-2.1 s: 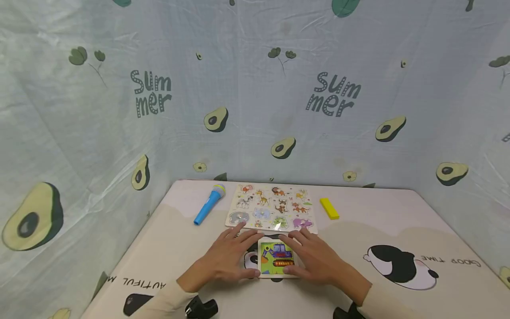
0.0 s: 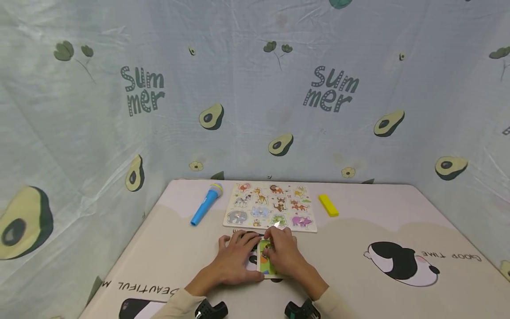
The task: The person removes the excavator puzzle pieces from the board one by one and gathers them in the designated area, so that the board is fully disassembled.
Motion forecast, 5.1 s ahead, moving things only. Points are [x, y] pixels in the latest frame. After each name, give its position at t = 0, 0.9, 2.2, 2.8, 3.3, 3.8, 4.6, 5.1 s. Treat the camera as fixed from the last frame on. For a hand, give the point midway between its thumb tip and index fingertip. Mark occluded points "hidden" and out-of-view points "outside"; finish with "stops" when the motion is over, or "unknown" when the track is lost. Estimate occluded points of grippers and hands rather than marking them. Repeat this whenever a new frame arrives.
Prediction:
green corner puzzle piece with dark spot: [268, 243] [296, 237] [300, 240] hidden hidden hidden hidden hidden
right hand: [261, 245] [293, 232] [297, 239] [282, 232] [264, 248] stops

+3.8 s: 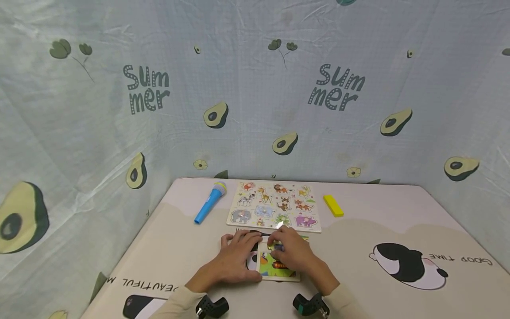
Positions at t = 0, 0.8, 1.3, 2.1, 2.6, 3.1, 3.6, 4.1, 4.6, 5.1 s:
puzzle piece with blue cab window: [277, 247] [277, 247] [277, 244] [310, 233] [316, 240] stops
right hand: [267, 250] [266, 251] [267, 247] [305, 230] [313, 238] [314, 240] [308, 234] [283, 248] [279, 256] [280, 254]

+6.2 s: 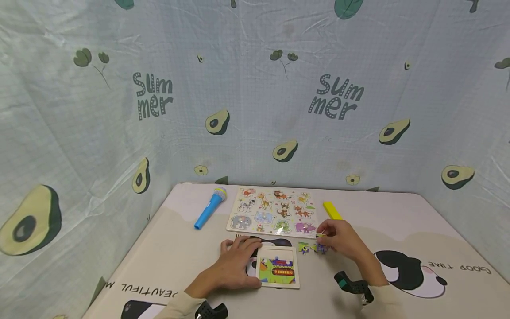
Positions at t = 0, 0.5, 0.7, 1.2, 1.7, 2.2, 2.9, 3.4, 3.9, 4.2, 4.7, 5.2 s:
green corner puzzle piece with blue edge: [321, 236] [334, 250] stops
puzzle piece with orange bucket: [265, 265] [265, 265] [265, 265] [265, 265] [265, 265] [265, 265] [266, 264] [277, 255] [302, 255] [304, 258] stops
right hand: [314, 236] [328, 245] [328, 246] [327, 237] [290, 245] [265, 262] [264, 265] [273, 252] [301, 252] [304, 254] stops

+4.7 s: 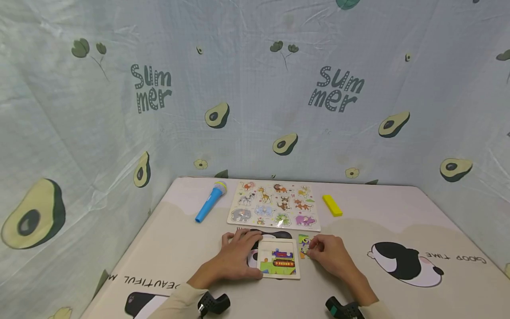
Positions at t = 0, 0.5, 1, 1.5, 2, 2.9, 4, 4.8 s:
purple and red center puzzle piece: [278, 257] [278, 257] [278, 257] [278, 256] [280, 254] [297, 249] [320, 253] hidden
right hand: [305, 250] [304, 250] [283, 253] [275, 258] [276, 256] [296, 246] [319, 251] [300, 247]

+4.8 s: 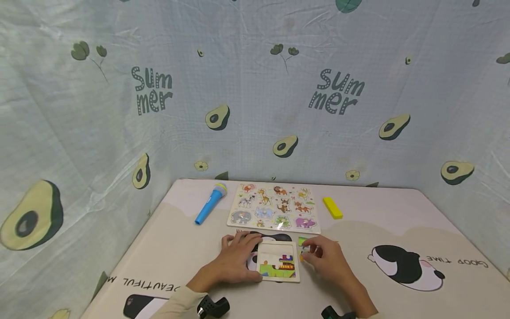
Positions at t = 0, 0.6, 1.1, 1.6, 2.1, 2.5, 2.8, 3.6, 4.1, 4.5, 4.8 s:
purple and green edge puzzle piece: [288, 261] [288, 261] [288, 259] [303, 252] [334, 252] [336, 256] stops
right hand: [300, 250] [283, 260] [283, 260] [299, 249] [327, 249] [333, 252] [336, 254] [288, 254] [262, 269] stops

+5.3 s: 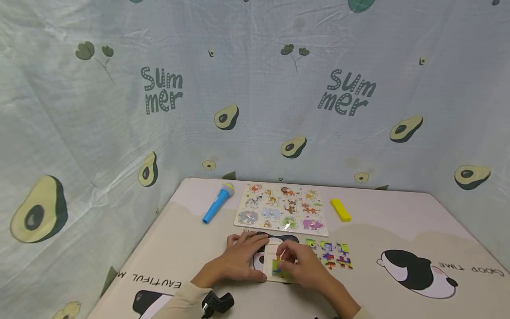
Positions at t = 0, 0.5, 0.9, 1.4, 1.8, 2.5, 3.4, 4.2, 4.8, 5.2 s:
green and blue corner puzzle piece: [278, 267] [306, 269] [315, 275] [315, 275] [315, 275] hidden hidden [314, 275] stops
green puzzle piece with excavator track: [285, 273] [285, 273] [285, 273] [285, 273] [285, 273] [285, 273] [284, 273] [324, 264] [330, 274] [330, 274]
right hand: [275, 260] [303, 262] [310, 267] [311, 272] [311, 273] [290, 268] [282, 272] [316, 266] [328, 273] [328, 276]

